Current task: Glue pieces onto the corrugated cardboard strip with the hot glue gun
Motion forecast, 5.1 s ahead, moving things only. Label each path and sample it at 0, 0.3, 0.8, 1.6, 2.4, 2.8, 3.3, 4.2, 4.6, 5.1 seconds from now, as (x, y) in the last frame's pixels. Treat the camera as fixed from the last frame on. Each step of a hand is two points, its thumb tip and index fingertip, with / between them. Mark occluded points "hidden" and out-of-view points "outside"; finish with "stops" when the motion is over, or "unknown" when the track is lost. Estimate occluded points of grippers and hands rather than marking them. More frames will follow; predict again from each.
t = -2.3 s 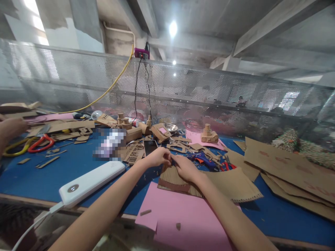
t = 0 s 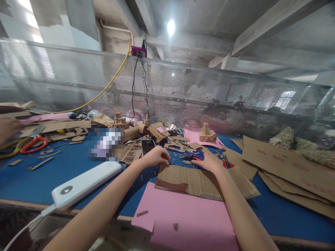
blue hot glue gun: (197, 156) (195, 156) (196, 146) (193, 146) (190, 149) (187, 152) stops

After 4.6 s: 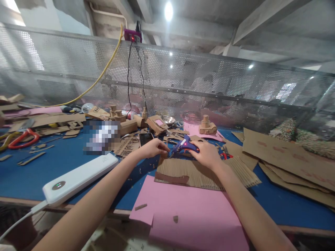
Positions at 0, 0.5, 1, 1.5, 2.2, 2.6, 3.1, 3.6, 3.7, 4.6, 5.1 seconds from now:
corrugated cardboard strip: (204, 173) (204, 173) (204, 173) (204, 173) (205, 175) (206, 176) (209, 178) stops
blue hot glue gun: (186, 145) (186, 144) (203, 147) (206, 149) (209, 153) stops
small curved cardboard piece: (164, 155) (165, 155) (169, 153) (169, 151) (163, 141) hidden hidden hidden hidden hidden hidden
left hand: (167, 153)/(170, 153) (167, 153)/(170, 153) (168, 151)/(169, 152) (169, 148)/(166, 152) (156, 140)/(158, 136) (164, 160)/(161, 158) (165, 156)/(166, 152) (169, 147)/(165, 151) (170, 146)/(164, 151) (169, 145)/(164, 148) (171, 149)/(165, 154)
right hand: (189, 150)/(189, 143) (192, 149)/(191, 142) (202, 150)/(210, 148) (190, 149)/(187, 141) (178, 161)/(181, 161) (179, 161)/(184, 161) (179, 156)/(181, 159) (181, 152)/(183, 153) (181, 152)/(183, 153) (181, 153)/(182, 154) (180, 155)/(182, 156)

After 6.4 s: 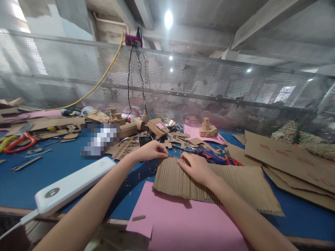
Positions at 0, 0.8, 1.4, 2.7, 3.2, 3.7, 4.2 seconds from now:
corrugated cardboard strip: (214, 183) (212, 184) (213, 186) (216, 186) (218, 186) (217, 187) (220, 184)
left hand: (169, 157)/(168, 159) (168, 157)/(167, 160) (163, 147)/(162, 150) (166, 153)/(161, 155) (165, 150)/(161, 157) (167, 176)/(159, 169) (172, 167)/(172, 159)

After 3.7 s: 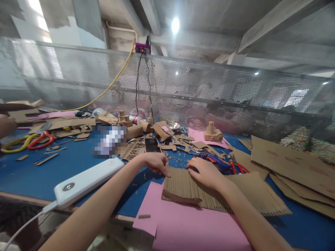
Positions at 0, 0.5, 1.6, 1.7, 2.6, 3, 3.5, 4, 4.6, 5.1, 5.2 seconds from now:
left hand: (171, 177)/(164, 171) (177, 168)/(176, 161) (179, 150)/(176, 154) (177, 147)/(175, 152) (179, 149)/(177, 156) (177, 147)/(175, 152) (173, 147)/(170, 148) (171, 142)/(172, 146) stops
right hand: (190, 169)/(189, 171) (190, 161)/(190, 163) (190, 157)/(191, 158) (190, 157)/(191, 159) (190, 159)/(190, 160) (189, 159)/(189, 160) (190, 159)/(190, 161) (191, 159)/(190, 160) (184, 171)/(186, 175) (184, 170)/(183, 168) (185, 166)/(184, 163)

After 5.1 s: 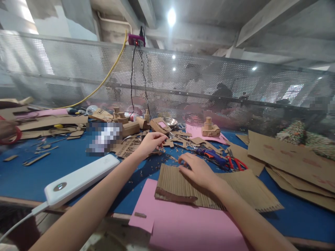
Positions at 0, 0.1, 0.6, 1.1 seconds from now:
left hand: (168, 137)/(168, 141) (169, 138)/(168, 142) (171, 141)/(171, 146) (171, 143)/(170, 147)
right hand: (180, 166)/(180, 164) (181, 162)/(180, 160) (168, 151)/(166, 149) (177, 146)/(177, 152)

